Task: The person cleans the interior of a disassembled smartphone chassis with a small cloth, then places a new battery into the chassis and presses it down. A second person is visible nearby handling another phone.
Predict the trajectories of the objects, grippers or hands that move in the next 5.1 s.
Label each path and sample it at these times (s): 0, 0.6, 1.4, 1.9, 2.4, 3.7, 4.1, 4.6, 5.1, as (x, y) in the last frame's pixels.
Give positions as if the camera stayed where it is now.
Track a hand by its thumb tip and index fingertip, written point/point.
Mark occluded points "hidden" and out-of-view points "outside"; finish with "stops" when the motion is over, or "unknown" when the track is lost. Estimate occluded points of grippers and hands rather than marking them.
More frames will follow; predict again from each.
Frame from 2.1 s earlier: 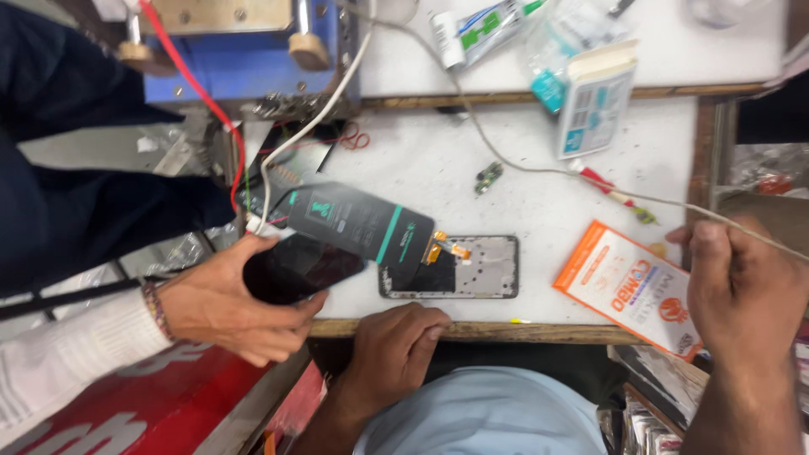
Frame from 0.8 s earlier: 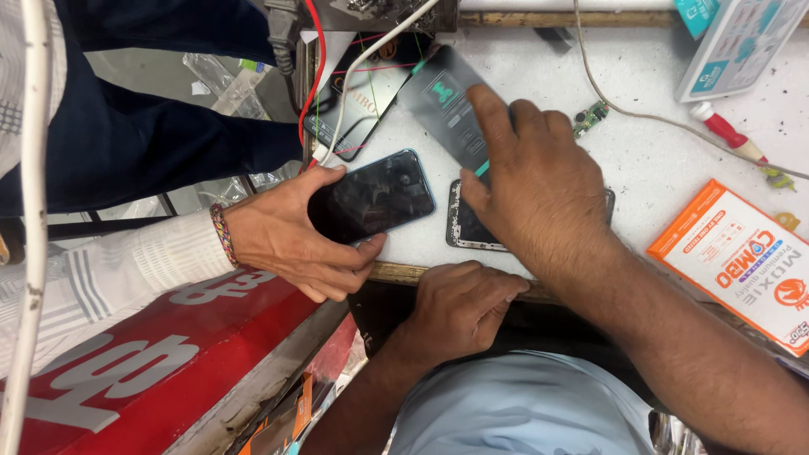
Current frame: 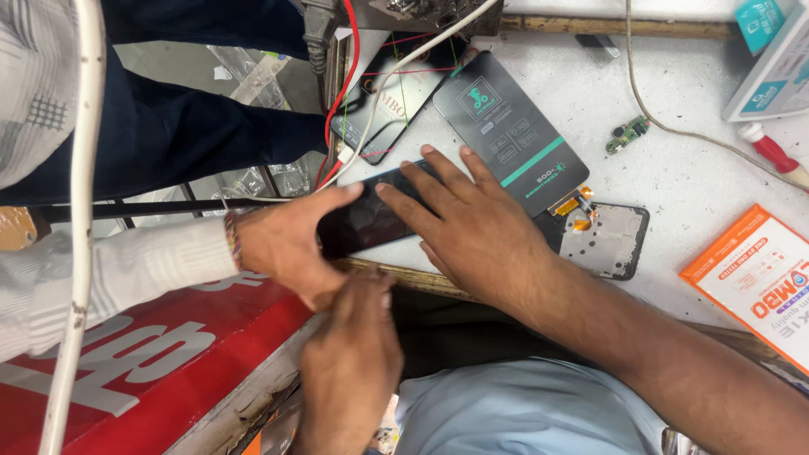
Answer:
black replacement screen with green markings: (509, 134) (509, 134) (509, 134) (509, 134) (509, 134) (509, 134) (509, 134) (509, 134) (498, 120)
disassembled phone chassis: (588, 240) (588, 240) (588, 240) (588, 240) (588, 240) (544, 239) (528, 236) stops
left hand: (381, 295)/(380, 286) (359, 314)/(359, 305) (496, 302)/(513, 286) (501, 288)/(511, 274) (538, 281)/(549, 262) (635, 275)/(657, 253) (579, 288)/(619, 263) (512, 274)/(512, 264) (493, 279)/(491, 273)
right hand: (425, 248)/(385, 190) (433, 265)/(397, 212) (676, 311)/(676, 315) (667, 303)/(670, 316) (664, 288)/(687, 266) (645, 292)/(663, 226) (693, 288)/(694, 263) (646, 248)/(658, 193) (503, 187)/(507, 84)

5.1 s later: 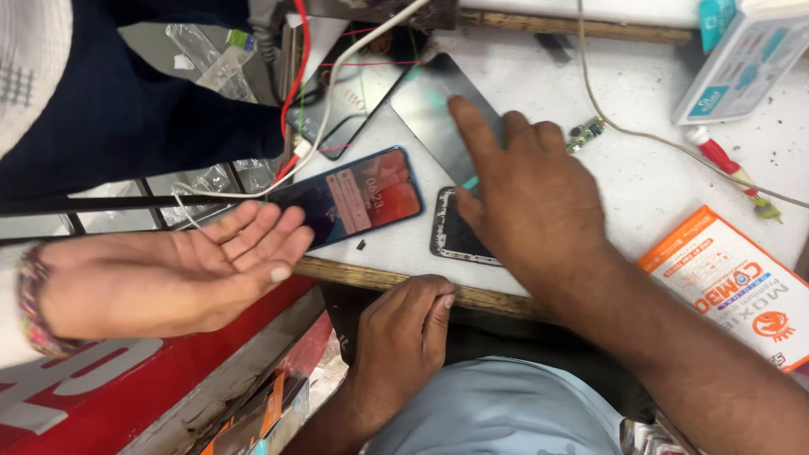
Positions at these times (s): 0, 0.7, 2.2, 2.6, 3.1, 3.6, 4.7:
black replacement screen with green markings: (458, 129) (474, 211) (588, 232) (583, 235) (616, 253) (639, 254) (673, 255)
disassembled phone chassis: (465, 230) (457, 247) (509, 215) (536, 214) (536, 214) (607, 201) (601, 203)
left hand: (448, 295)/(445, 289) (469, 310)/(470, 304) (454, 232)/(456, 230) (378, 237)/(373, 227) (368, 246)/(363, 236) (562, 218)/(569, 198) (566, 203)/(563, 190)
right hand: (459, 201)/(463, 96) (485, 267)/(473, 173) (611, 333)/(560, 296) (605, 290)/(611, 210) (647, 309)/(638, 236) (607, 298)/(617, 218) (562, 275)/(589, 203)

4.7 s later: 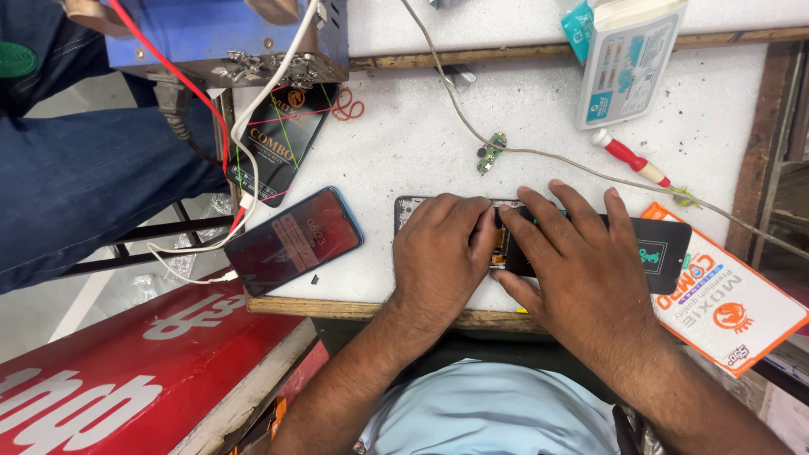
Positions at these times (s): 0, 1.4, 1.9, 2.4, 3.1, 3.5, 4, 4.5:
disassembled phone chassis: (490, 221) (500, 221) (496, 225) (499, 221) (470, 227) (451, 230) (463, 235) (463, 235)
left hand: (491, 215)/(484, 204) (500, 207)/(489, 200) (491, 208)/(484, 201) (484, 199)/(476, 198) (434, 197)/(425, 201) (393, 200)/(386, 203) (366, 225)/(359, 215) (331, 272)/(325, 255)
right hand: (502, 282)/(511, 211) (508, 278)/(516, 212) (509, 273)/(519, 210) (509, 269)/(519, 207) (505, 275)/(514, 209) (501, 276)/(511, 211) (496, 281)/(503, 218) (416, 245)/(403, 207)

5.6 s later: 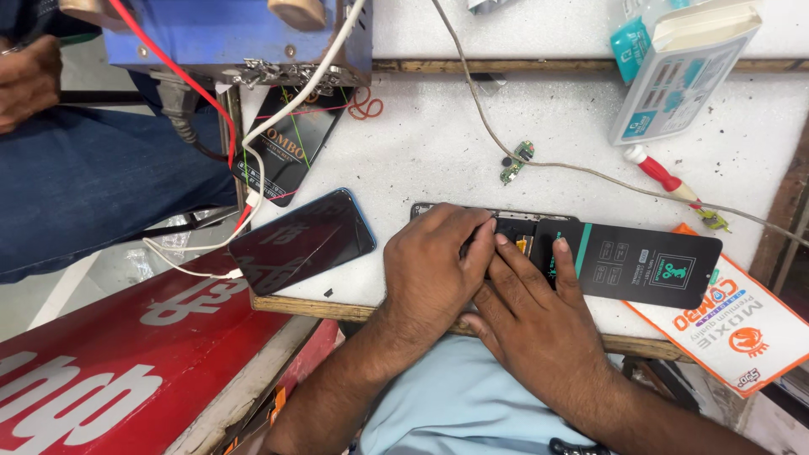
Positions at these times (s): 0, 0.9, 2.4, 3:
disassembled phone chassis: (502, 231) (481, 238) (479, 252) (411, 254)
left hand: (490, 227)/(482, 216) (436, 211)/(423, 222) (448, 341)/(454, 338) (421, 292)/(386, 255)
right hand: (471, 325)/(476, 275) (467, 320)/(469, 268) (461, 341)/(447, 314) (420, 235)/(420, 223)

